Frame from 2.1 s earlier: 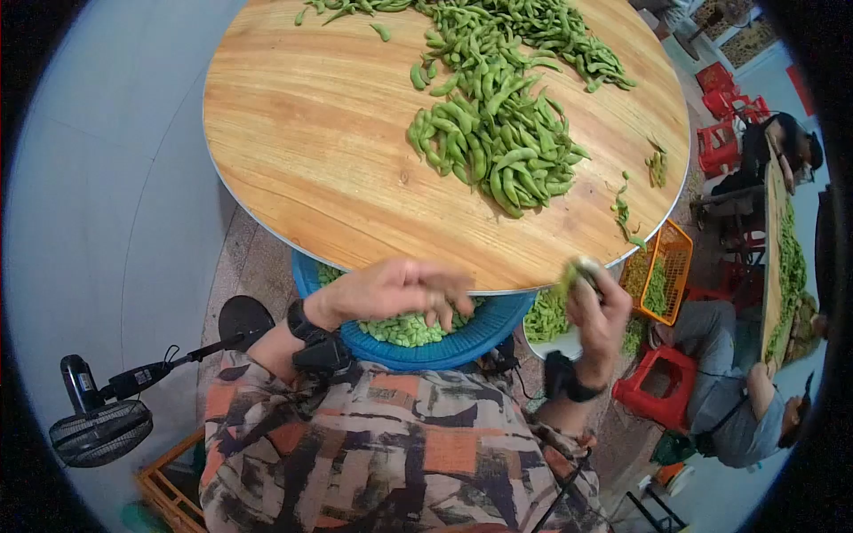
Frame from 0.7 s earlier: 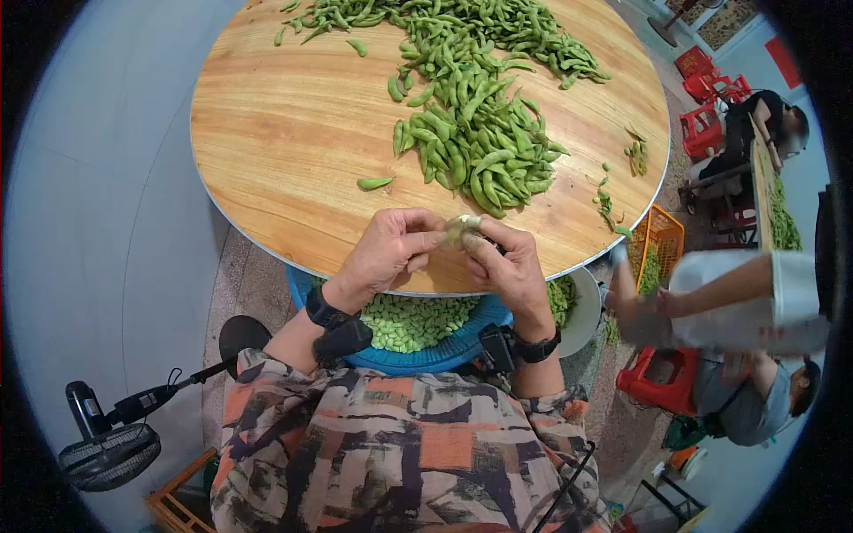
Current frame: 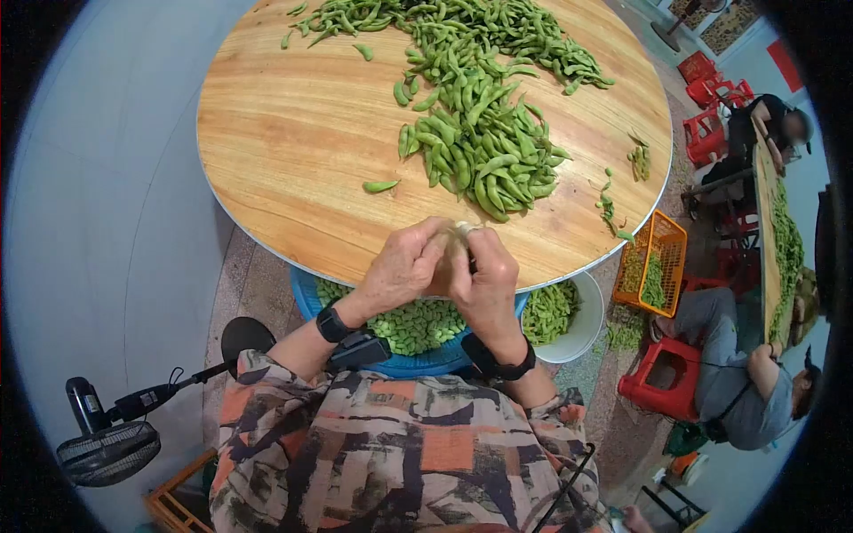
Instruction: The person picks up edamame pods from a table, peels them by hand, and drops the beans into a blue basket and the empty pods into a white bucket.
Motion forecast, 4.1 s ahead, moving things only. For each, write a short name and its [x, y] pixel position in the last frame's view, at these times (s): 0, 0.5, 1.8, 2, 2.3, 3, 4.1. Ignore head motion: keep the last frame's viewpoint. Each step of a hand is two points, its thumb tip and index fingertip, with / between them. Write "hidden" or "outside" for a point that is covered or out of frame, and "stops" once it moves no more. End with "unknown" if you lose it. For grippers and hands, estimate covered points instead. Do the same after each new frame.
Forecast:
green edamame pod: [453, 236] [468, 234] [455, 240] [445, 240] [555, 276] hidden hidden
green edamame pod: [380, 187] [380, 187] [380, 187] [380, 187] [380, 187] [453, 246] [439, 261]
small dark peeling knife: [471, 260] [503, 246] [483, 267] [471, 268] [576, 289] [486, 264] [460, 283]
left hand: [447, 244]/[452, 240] [451, 244]/[457, 252] [450, 257]/[446, 253] [435, 258]/[438, 242] [421, 300]/[433, 288] [442, 260]/[434, 249] [429, 268]/[447, 243]
right hand: [460, 244]/[460, 232] [481, 236]/[477, 223] [462, 263]/[457, 256] [458, 262]/[454, 250] [562, 287]/[555, 275] [461, 261]/[445, 253] [450, 271]/[446, 256]

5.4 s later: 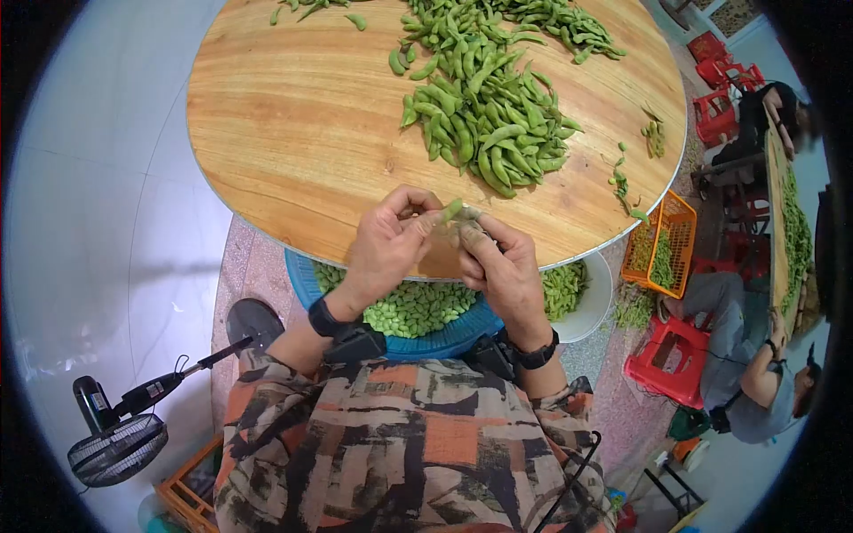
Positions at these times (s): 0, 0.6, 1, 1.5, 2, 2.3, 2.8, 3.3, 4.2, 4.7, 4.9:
green edamame pod: [450, 212] [449, 242] [448, 243] [447, 223] [446, 239] [451, 244] [460, 251] hidden hidden hidden hidden
green edamame pod: hidden hidden hidden [407, 113] [407, 113] [407, 113] [407, 113] [407, 113] [459, 233] [460, 241] [459, 245]
small dark peeling knife: [489, 237] [488, 247] [485, 257] [477, 248] [484, 256] [490, 253] [499, 249] [630, 284] [494, 246] [493, 253] [501, 251]
left hand: [438, 215]/[440, 214] [434, 238]/[440, 228] [449, 238]/[455, 232] [433, 216]/[450, 214] [438, 246]/[449, 240] [426, 256]/[436, 249] [428, 264]/[457, 249] [395, 117]/[394, 105] [448, 246]/[459, 240] [446, 238]/[451, 236] [448, 248]/[449, 251]
right hand: [467, 228]/[451, 214] [466, 243]/[449, 245] [466, 251]/[460, 240] [460, 236]/[467, 218] [473, 239]/[471, 214] [464, 260]/[451, 233] [479, 249]/[471, 225] [624, 277]/[625, 268] [473, 237]/[466, 216] [470, 245]/[463, 228] [477, 250]/[466, 237]

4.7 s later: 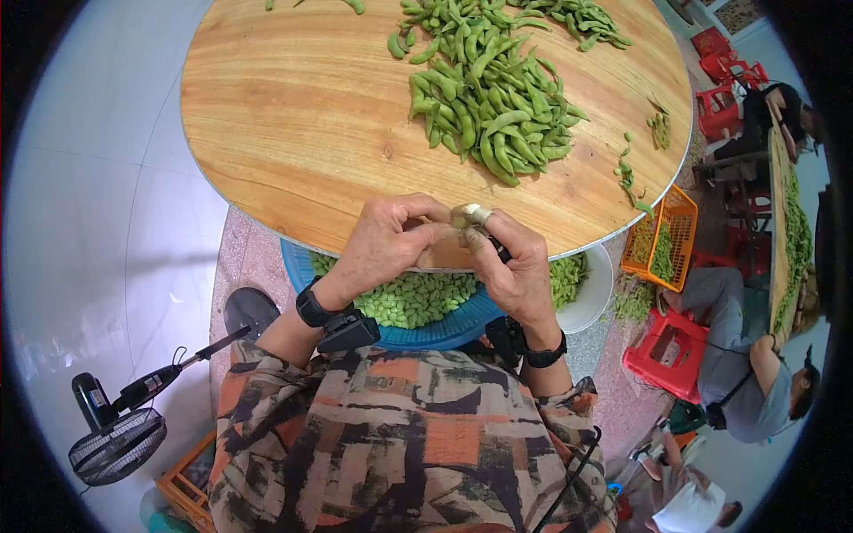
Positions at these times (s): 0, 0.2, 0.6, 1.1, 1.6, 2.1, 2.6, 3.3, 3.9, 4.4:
green edamame pod: [461, 231] [461, 235] [465, 221] [496, 210] hidden hidden hidden hidden hidden hidden
green edamame pod: hidden hidden hidden [423, 107] [423, 106] [394, 106] [462, 200] [469, 211] [473, 224] [461, 216]
small dark peeling knife: [496, 244] [504, 242] [498, 244] [524, 230] [648, 282] [602, 260] [501, 231] [502, 235] [507, 244] [488, 250]
left hand: [447, 228]/[452, 226] [449, 238]/[450, 242] [464, 233]/[450, 245] [447, 214]/[464, 199] [401, 124]/[412, 105] [386, 113]/[394, 101] [449, 216]/[448, 210] [448, 226]/[447, 213] [468, 233]/[460, 226] [455, 226]/[467, 224]
right hand: [472, 235]/[464, 218] [479, 241]/[468, 227] [476, 235]/[472, 218] [513, 216]/[513, 195] [645, 278]/[652, 262] [591, 252]/[588, 232] [474, 222]/[459, 212] [477, 226]/[461, 216] [477, 242]/[465, 236] [469, 236]/[468, 225]

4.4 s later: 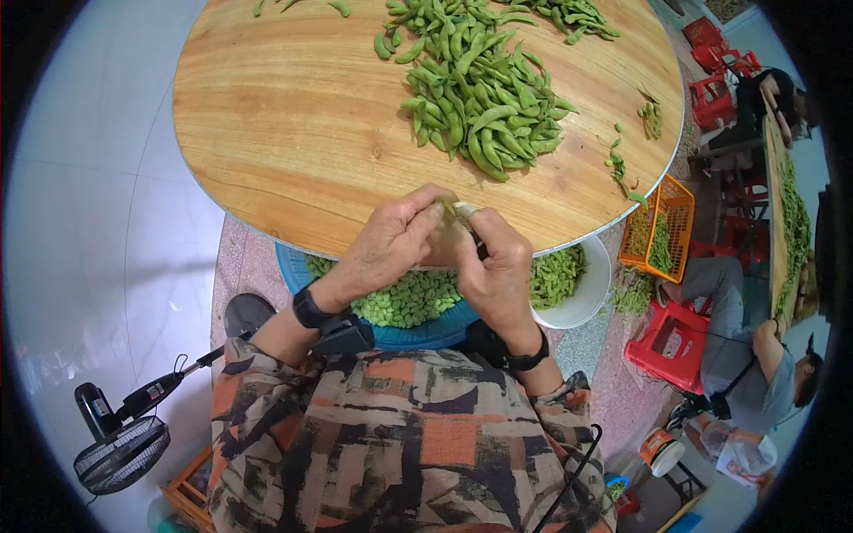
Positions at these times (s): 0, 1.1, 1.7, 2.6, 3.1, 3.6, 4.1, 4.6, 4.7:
green edamame pod: [449, 212] [449, 214] [444, 230] [519, 235] hidden hidden hidden hidden hidden
green edamame pod: hidden hidden hidden hidden hidden [451, 192] [460, 213] [459, 225] [459, 224]
small dark peeling knife: [478, 245] [492, 231] [485, 252] [553, 248] [622, 269] [490, 221] [499, 232] [498, 246] [498, 249]
left hand: [445, 223]/[457, 221] [447, 218]/[455, 226] [440, 221]/[438, 231] [439, 297]/[450, 294] [420, 122]/[432, 112] [443, 205]/[442, 205] [450, 217]/[442, 220] [459, 234]/[459, 233] [453, 231]/[454, 226]
right hand: [459, 232]/[457, 222] [462, 224]/[453, 227] [464, 240]/[466, 218] [523, 242]/[518, 222] [611, 262]/[615, 247] [462, 208]/[450, 188] [473, 226]/[458, 212] [474, 243]/[464, 227] [472, 247]/[465, 228]

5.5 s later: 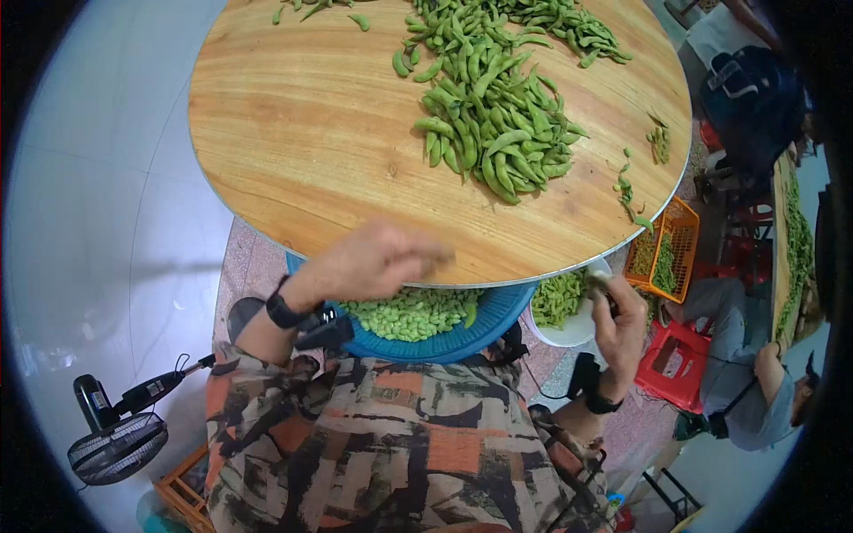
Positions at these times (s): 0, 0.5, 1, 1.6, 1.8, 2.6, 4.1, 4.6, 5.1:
long green edamame pod: [435, 127] [429, 125] [416, 212] [401, 209] [401, 209] [401, 209] [464, 236] [468, 241] [464, 216]
small dark peeling knife: [608, 297] [539, 315] [552, 313] [568, 310] [571, 311] [613, 319] hidden [508, 251] [497, 249]
left hand: [420, 265]/[443, 257] [419, 128]/[419, 115] [408, 205]/[411, 195] [468, 304]/[466, 294] [470, 301]/[466, 294] [454, 249]/[477, 230] [440, 236]/[446, 236] [450, 251]/[459, 244] [451, 231]/[446, 223]
right hand: [598, 294]/[595, 280] [524, 313]/[517, 298] [485, 316]/[475, 302] [551, 301]/[544, 289] [554, 304]/[547, 292] [602, 316]/[596, 299] [486, 234]/[466, 225] [483, 241]/[471, 224] [469, 241]/[451, 232]

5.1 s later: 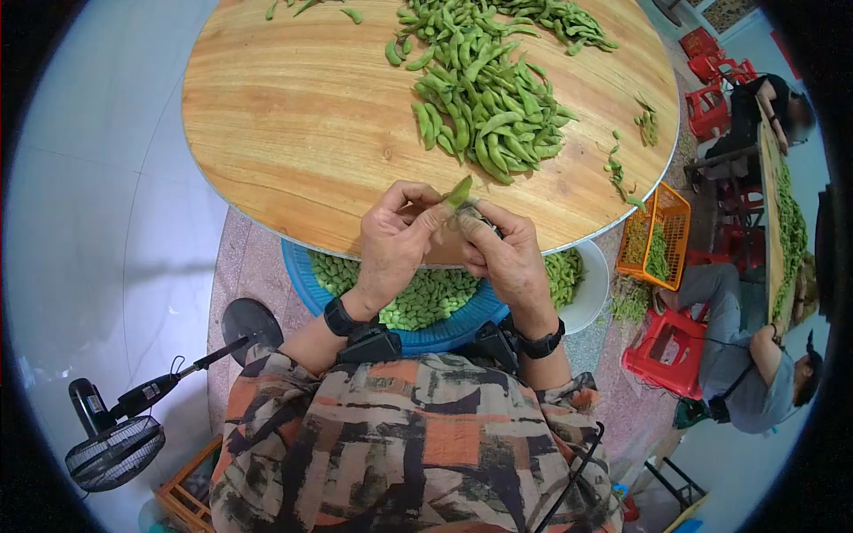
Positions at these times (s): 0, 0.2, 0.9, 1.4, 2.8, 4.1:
long green edamame pod: [457, 195] [455, 200] [454, 216] [440, 196] [445, 269] [476, 256]
small dark peeling knife: [492, 225] [489, 228] [488, 241] [496, 234] [493, 239] [516, 229]
left hand: [445, 209]/[439, 202] [446, 217]/[437, 206] [456, 216]/[449, 199] [438, 215]/[450, 217] [451, 244]/[456, 261] [449, 283]/[468, 275]
right hand: [463, 218]/[445, 211] [463, 220]/[446, 211] [471, 233]/[462, 216] [467, 221]/[468, 201] [458, 233]/[451, 213] [488, 233]/[482, 211]

